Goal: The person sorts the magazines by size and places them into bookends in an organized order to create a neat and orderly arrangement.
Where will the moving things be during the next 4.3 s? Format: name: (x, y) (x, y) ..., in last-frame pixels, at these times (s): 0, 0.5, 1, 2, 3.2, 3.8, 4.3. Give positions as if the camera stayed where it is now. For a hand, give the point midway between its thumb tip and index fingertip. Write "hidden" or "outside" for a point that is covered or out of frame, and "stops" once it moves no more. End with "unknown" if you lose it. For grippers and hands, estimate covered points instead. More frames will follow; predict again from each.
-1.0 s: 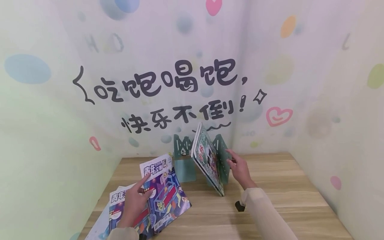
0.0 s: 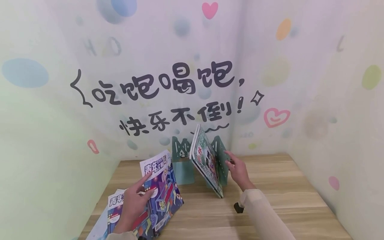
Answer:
purple illustrated magazine: (162, 191) (161, 190) (164, 190) (171, 188) (173, 183) (176, 179) (179, 177)
left hand: (152, 180) (154, 180) (157, 181) (163, 181) (167, 179) (168, 178) (171, 175)

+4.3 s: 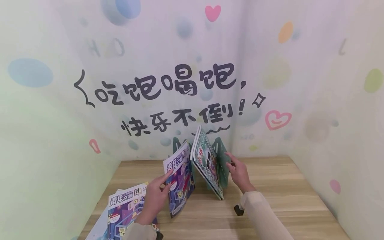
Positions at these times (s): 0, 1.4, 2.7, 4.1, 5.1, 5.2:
purple illustrated magazine: (179, 178) (183, 171) (183, 167) (186, 163) stops
left hand: (172, 176) (173, 170) (175, 166) (182, 166) stops

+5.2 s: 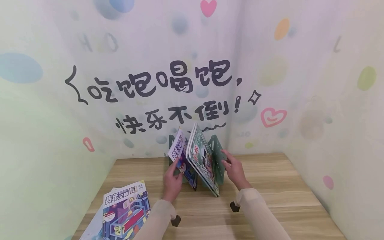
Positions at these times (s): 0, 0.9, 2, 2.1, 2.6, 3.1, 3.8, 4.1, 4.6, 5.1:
left hand: (180, 165) (181, 178) (170, 181) (169, 181) (163, 181) (155, 183) (145, 188) (140, 189) (136, 191) (132, 193)

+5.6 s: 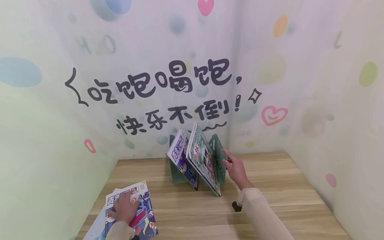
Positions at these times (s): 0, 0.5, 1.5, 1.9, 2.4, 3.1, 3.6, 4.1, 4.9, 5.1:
left hand: (135, 196) (135, 197) (134, 198) (133, 199) (130, 200) (126, 202) (122, 203) (118, 204) stops

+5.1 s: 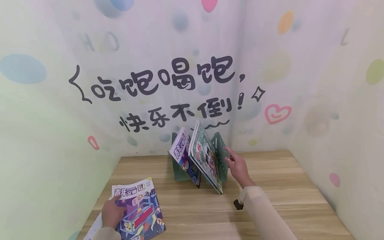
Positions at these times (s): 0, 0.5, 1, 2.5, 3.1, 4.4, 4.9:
purple illustrated magazine: (137, 211) (140, 211) (143, 210) (146, 205) (148, 205) (151, 207) (155, 208)
left hand: (122, 202) (123, 200) (126, 197) (130, 193) (133, 192) (139, 193) (143, 194)

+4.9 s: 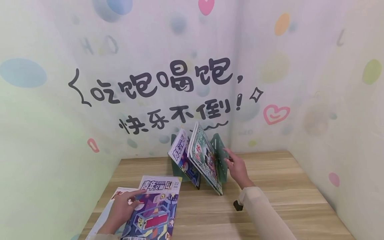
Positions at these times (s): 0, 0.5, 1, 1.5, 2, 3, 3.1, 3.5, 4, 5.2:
purple illustrated magazine: (155, 210) (157, 211) (159, 209) (160, 203) (164, 196) (168, 187) (168, 185) (169, 183) (170, 182) (172, 171)
left hand: (142, 196) (144, 197) (145, 194) (147, 191) (150, 187) (152, 181) (152, 179) (153, 177) (156, 174) (159, 167)

